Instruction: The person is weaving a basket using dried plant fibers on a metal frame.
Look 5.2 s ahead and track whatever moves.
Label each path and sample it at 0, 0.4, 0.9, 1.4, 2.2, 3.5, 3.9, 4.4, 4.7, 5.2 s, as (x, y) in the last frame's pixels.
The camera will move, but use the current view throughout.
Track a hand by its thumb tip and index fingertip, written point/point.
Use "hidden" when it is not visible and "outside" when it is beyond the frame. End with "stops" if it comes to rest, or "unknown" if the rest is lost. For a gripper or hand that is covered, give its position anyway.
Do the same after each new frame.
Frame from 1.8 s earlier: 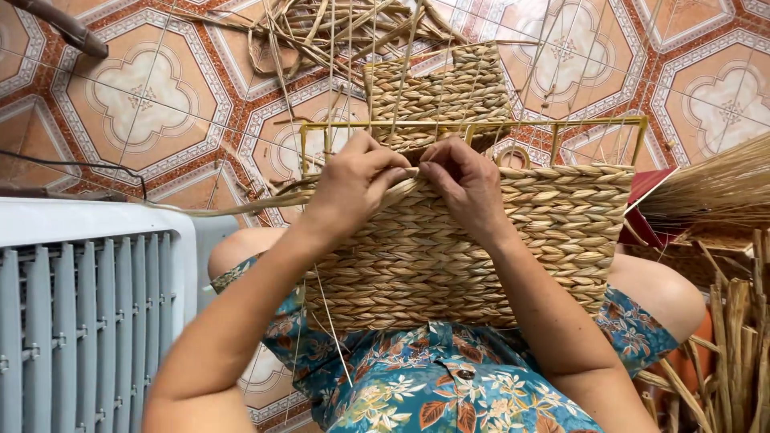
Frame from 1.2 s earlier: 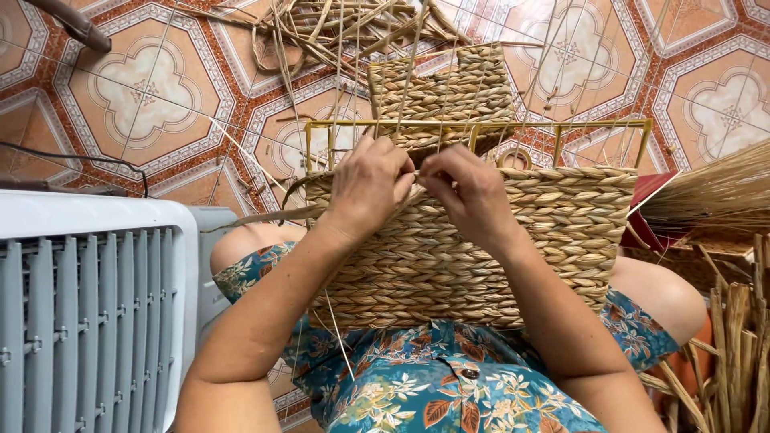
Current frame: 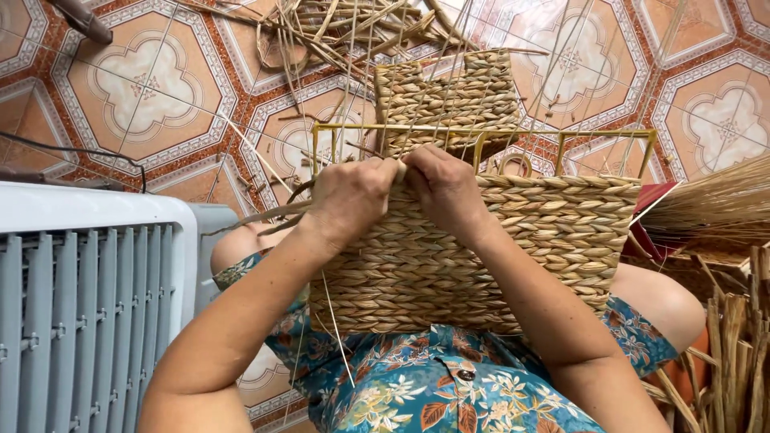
dried fiber strand with orange tip: hidden hidden hidden hidden (201, 211) (195, 219) (220, 245) (207, 195) (199, 162) (183, 100)
long flat dried fiber strand: (265, 216) (293, 68) (396, 52) (372, 163) hidden (186, 69) (93, 226) hidden hidden hidden
left hand: (382, 167)/(387, 174) (380, 147)/(365, 149) (401, 123)/(404, 146) (367, 173)/(350, 137) (371, 172)/(366, 152) (329, 109)/(359, 74) (357, 179)/(346, 165) (367, 183)/(354, 168) (359, 197)/(358, 158) (331, 154)/(322, 142)
right hand: (408, 168)/(412, 166) (405, 163)/(412, 157) (418, 152)/(415, 152) (405, 159)/(404, 150) (382, 179)/(376, 158) (378, 157)/(379, 155) (378, 160)/(379, 152) (379, 164)/(383, 157) (380, 155)/(382, 145) (361, 172)/(367, 161)

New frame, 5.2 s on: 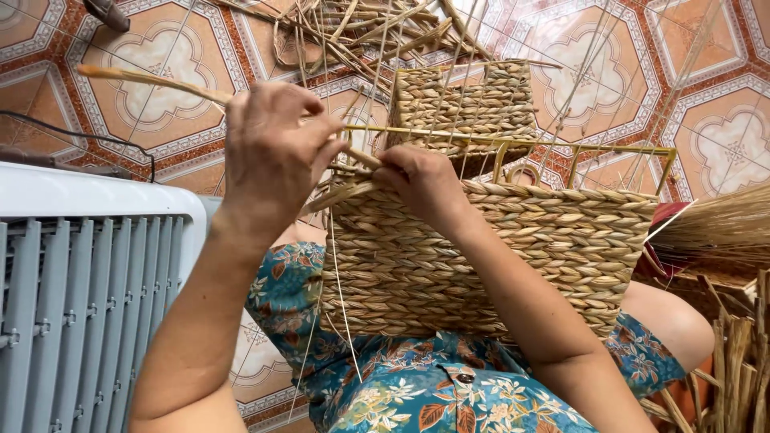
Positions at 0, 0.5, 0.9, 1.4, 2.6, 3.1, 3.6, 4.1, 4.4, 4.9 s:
dried fiber strand with orange tip: (205, 93) (390, 82) (223, 194) (233, 159) (248, 146) (211, 234) (203, 264) (237, 82) (306, 74) (313, 73)
long flat dried fiber strand: hidden hidden (346, 198) (373, 177) (232, 109) (170, 103) (228, 190) (320, 174) (335, 175) (326, 189)
left hand: (350, 153)/(341, 141) (384, 144)/(380, 144) (333, 174)/(320, 166) (348, 179)/(346, 167) (356, 127)/(352, 141) (344, 136)/(330, 85) (341, 195)/(337, 158) (320, 144)/(298, 139) (335, 156)/(331, 159) (328, 153)/(321, 135)
right hand: (376, 172)/(382, 161) (395, 150)/(391, 147) (377, 158)/(374, 152) (389, 140)/(385, 141) (372, 153)/(374, 144) (353, 157)/(351, 149) (360, 152)/(362, 142) (339, 160)/(346, 154) (353, 150)/(354, 133) (341, 176)/(342, 139)

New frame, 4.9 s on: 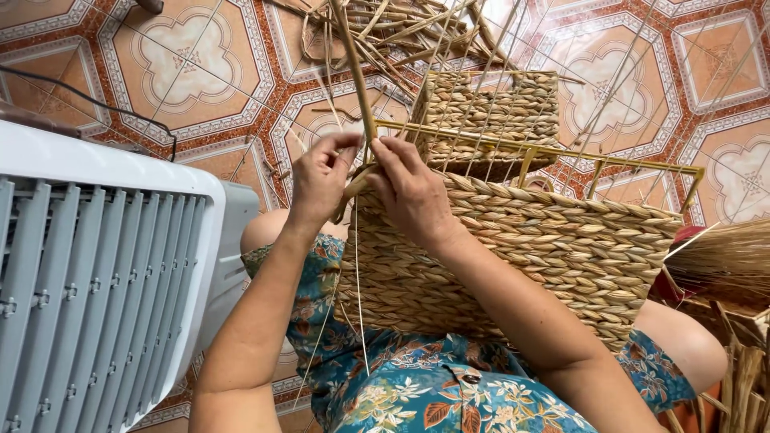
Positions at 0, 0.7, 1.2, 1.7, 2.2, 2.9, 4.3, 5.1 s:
dried fiber strand with orange tip: (356, 72) (330, 134) (263, 136) (273, 125) (293, 69) (308, 71) (283, 84) (275, 89)
long flat dried fiber strand: (355, 186) (353, 191) (352, 188) (359, 180) (185, 140) (326, 163) hidden hidden
left hand: (358, 152)/(352, 133) (314, 145)/(325, 136) (248, 136)/(260, 134) (346, 193)/(348, 197) (308, 169)/(312, 173) (345, 171)/(347, 166) (376, 159)/(378, 153) (374, 158)/(366, 132)
right hand: (370, 175)/(376, 139) (385, 162)/(390, 147) (378, 156)/(377, 150) (343, 160)/(361, 149) (353, 142)/(359, 134) (354, 141)/(360, 132) (377, 136)/(377, 130) (384, 155)/(390, 147)

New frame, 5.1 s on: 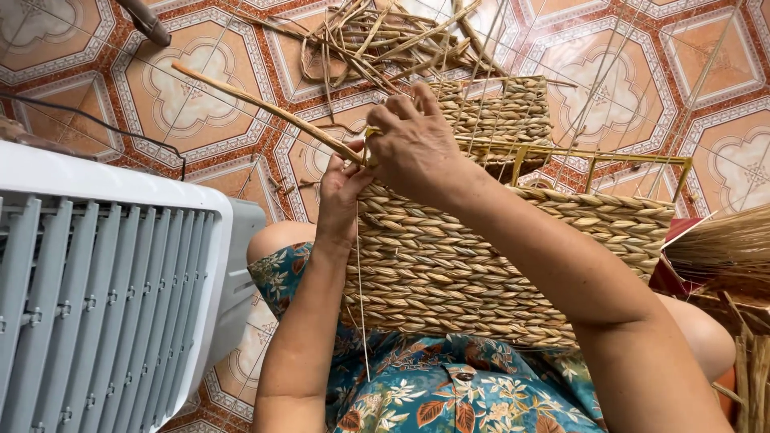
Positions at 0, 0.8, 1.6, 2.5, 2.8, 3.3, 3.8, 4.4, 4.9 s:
woven basket panel on metal frame: (500, 245) (494, 249) (456, 251) (463, 253) (459, 257) (461, 259) (462, 259) (470, 257) (499, 251)
dried fiber strand with orange tip: (271, 108) (247, 143) (241, 170) (274, 156) (264, 159) (266, 159) (261, 159) (262, 156) (264, 129)
long flat dried fiber strand: hidden hidden (527, 247) (476, 252) (465, 253) (471, 253) (474, 254) (488, 249) (448, 202)
thin pale binding strip: hidden hidden hidden hidden hidden hidden hidden outside (695, 291)
left hand: (370, 168)/(361, 143) (352, 160)/(350, 161) (330, 171)/(324, 169) (332, 168)/(326, 167) (324, 172)/(319, 166) (327, 172)/(323, 169) (328, 173)/(325, 169) (332, 172)/(330, 169) (355, 202)/(364, 202)
right hand: (380, 163)/(385, 155) (367, 187)/(381, 180) (575, 324)/(572, 326) outside outside outside/(769, 245) (769, 241)/(764, 242) outside unknown

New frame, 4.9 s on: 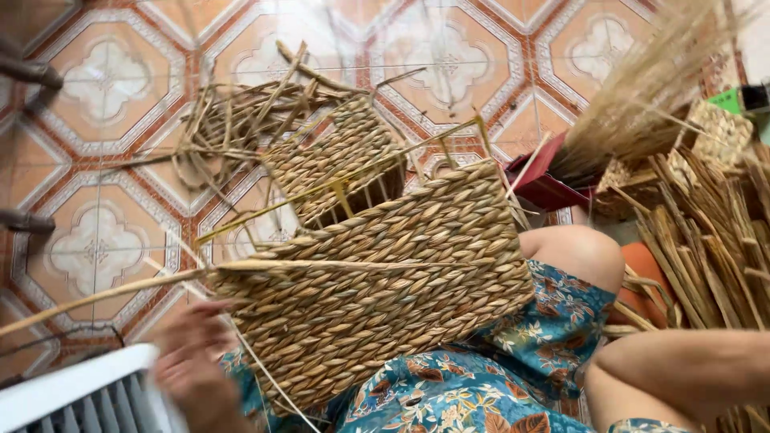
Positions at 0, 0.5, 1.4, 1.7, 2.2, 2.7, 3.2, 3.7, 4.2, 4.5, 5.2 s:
dried fiber strand with orange tip: (102, 295) (102, 295) (102, 295) (102, 295) (102, 295) (102, 295) (102, 295) (121, 302) (120, 298) (114, 299) (210, 248)
long flat dried fiber strand: (355, 265) (355, 265) (355, 265) (355, 265) (355, 265) (355, 265) (355, 265) (355, 265) (355, 265) (355, 265) (290, 268)
thin pale binding strip: (546, 214) (315, 329) (240, 355) (222, 362) (187, 361) (147, 345) (122, 296) (100, 254) (112, 232) (123, 223) (83, 255)
left hand: (207, 318)/(221, 311) (211, 266)/(218, 237) (328, 310)/(339, 289) (325, 300)/(350, 301) (136, 323)/(161, 308) (120, 365)/(139, 348) (138, 396)/(149, 371) (209, 300)/(202, 297) (217, 294)/(217, 288) (207, 273)/(215, 270) (220, 275)/(218, 268)

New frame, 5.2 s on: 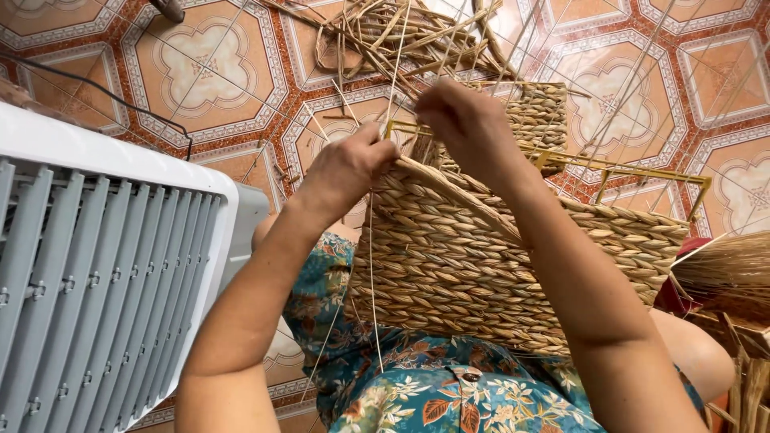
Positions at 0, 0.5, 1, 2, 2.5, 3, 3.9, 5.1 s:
dried fiber strand with orange tip: (398, 130) (491, 142) (528, 131) (626, 101) (534, 169) (654, 137) (644, 123) (624, 130)
long flat dried fiber strand: (463, 198) (442, 200) (465, 218) (464, 176) (469, 187) (476, 214) (491, 175) (472, 178)
thin pale binding strip: (396, 66) (411, 66) (403, 65) (427, 65) (427, 65) (427, 65) (427, 65) (469, 61)
left hand: (388, 160)/(392, 153) (403, 151)/(409, 145) (407, 146)/(403, 138) (430, 157)/(434, 164) (419, 153)/(426, 144) (436, 164)/(442, 159) (451, 165)/(452, 157) (436, 126)/(434, 125)
right hand: (418, 125)/(417, 119) (429, 176)/(424, 169) (421, 154)/(420, 142) (457, 162)/(456, 156) (449, 144)/(440, 136) (460, 171)/(470, 146) (492, 183)/(494, 176) (474, 190)/(493, 178)

